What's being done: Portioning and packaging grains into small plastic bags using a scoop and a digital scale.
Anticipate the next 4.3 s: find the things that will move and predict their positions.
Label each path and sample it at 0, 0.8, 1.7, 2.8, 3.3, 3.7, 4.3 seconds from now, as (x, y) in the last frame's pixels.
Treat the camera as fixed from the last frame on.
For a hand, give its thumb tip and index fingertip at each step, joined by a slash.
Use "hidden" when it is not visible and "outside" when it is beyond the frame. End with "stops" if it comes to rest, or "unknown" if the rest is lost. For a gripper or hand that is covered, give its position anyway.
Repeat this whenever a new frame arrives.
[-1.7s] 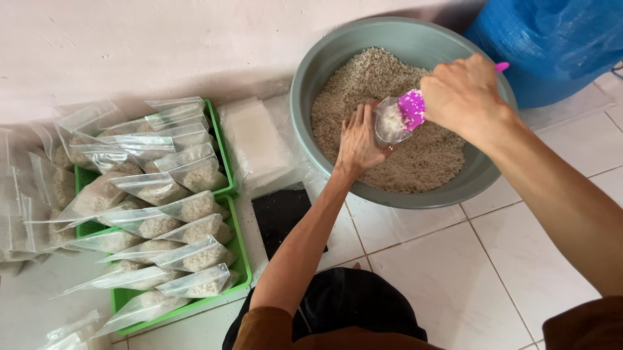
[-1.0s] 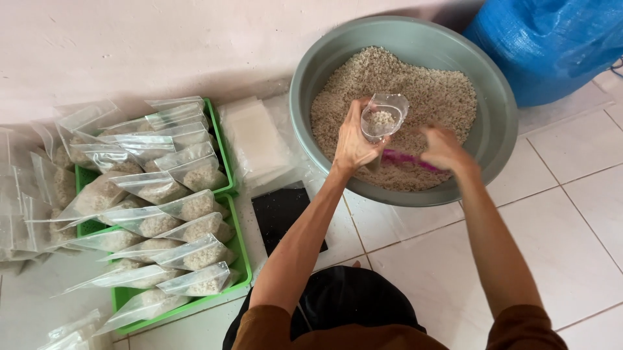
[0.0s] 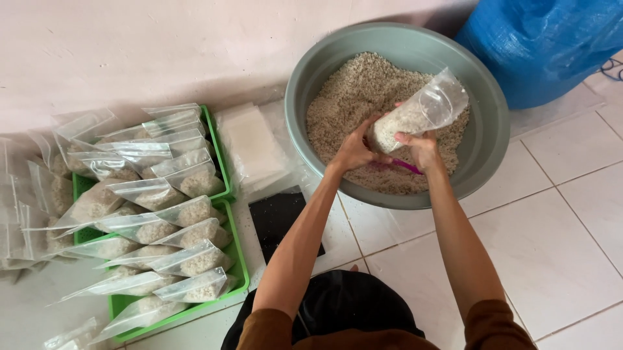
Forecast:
clear zip bag of grains: (416, 115) (400, 114) (400, 111) (397, 104) (388, 105) (306, 125) (273, 209)
left hand: (396, 159)/(382, 113) (389, 156)/(380, 126) (396, 157)/(380, 120) (372, 110)/(381, 102) (364, 116)/(362, 109) (281, 142)/(284, 127) (254, 218)/(262, 216)
right hand: (385, 135)/(407, 98) (378, 136)/(396, 110) (374, 146)/(388, 109) (365, 138)/(390, 105) (364, 139)/(380, 107) (305, 168)/(310, 122) (271, 229)/(281, 196)

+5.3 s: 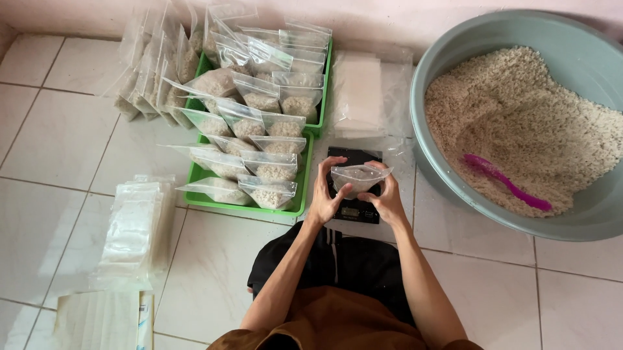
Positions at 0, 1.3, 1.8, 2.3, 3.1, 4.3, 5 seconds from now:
magenta plastic scoop: (503, 180) (503, 180) (503, 180) (503, 180) (508, 176) (596, 150) outside
clear zip bag of grains: (357, 179) (357, 180) (366, 174) (448, 135) (525, 130) (524, 140) (526, 136)
left hand: (353, 185)/(340, 160) (341, 182)/(334, 167) (391, 191)/(352, 154) (480, 145)/(460, 107) (528, 148)/(527, 111) (512, 164)/(515, 113) (519, 159)/(512, 111)
right hand: (351, 197)/(365, 166) (351, 198)/(366, 166) (377, 162)/(369, 161) (419, 165)/(447, 139) (529, 177)/(533, 182) outside outside

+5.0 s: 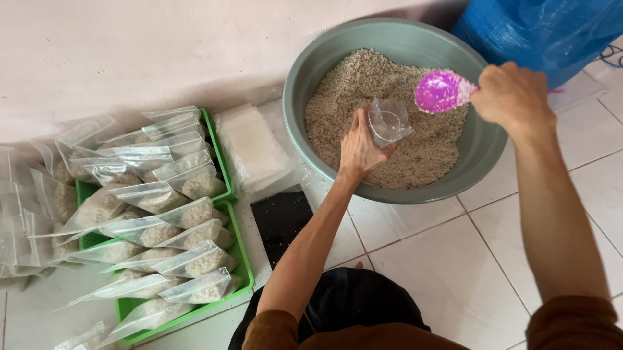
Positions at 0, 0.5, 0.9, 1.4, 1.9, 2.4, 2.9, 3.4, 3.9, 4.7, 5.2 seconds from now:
magenta plastic scoop: (465, 92) (423, 148) (411, 145) stops
clear zip bag of grains: (387, 123) (376, 122) (349, 114) (286, 175) (289, 205) (286, 213) (286, 212) (286, 211) (285, 211) (292, 206) (294, 206)
left hand: (393, 143)/(367, 110) (393, 134)/(374, 110) (365, 132)/(337, 102) (264, 201)/(257, 170) (266, 230)/(264, 217) (268, 230)/(266, 216) (259, 230)/(258, 215) (258, 230)/(258, 218) (259, 233)/(257, 218) (260, 232)/(259, 220) (283, 262)/(281, 251)
right hand: (486, 96)/(490, 108) (402, 165)/(389, 135) (344, 167)/(349, 124) (278, 222)/(279, 189) (283, 243)/(282, 211) (286, 243)/(283, 212) (289, 245)/(286, 205) (293, 243)/(288, 203) (290, 243)/(286, 203) (285, 236)/(287, 208) (287, 236)/(290, 203)

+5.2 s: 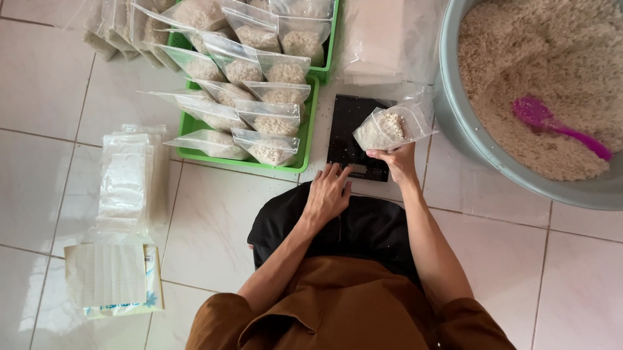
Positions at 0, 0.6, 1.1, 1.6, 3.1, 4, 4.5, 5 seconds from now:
clear zip bag of grains: (388, 128) (388, 128) (390, 127) (389, 127) (388, 127) (376, 130) (377, 133) (376, 135)
left hand: (348, 180)/(352, 169) (344, 181)/(348, 171) (374, 189)/(374, 173) (373, 190)/(375, 174) (366, 172)/(361, 159) (342, 155)/(343, 137) (345, 157)/(344, 140) (359, 150)/(348, 122)
right hand: (363, 156)/(385, 123) (363, 155)/(388, 121) (365, 155)/(389, 120) (365, 155)/(388, 121) (364, 157)/(382, 122) (359, 163)/(374, 124) (362, 168)/(382, 119) (377, 158)/(400, 115)

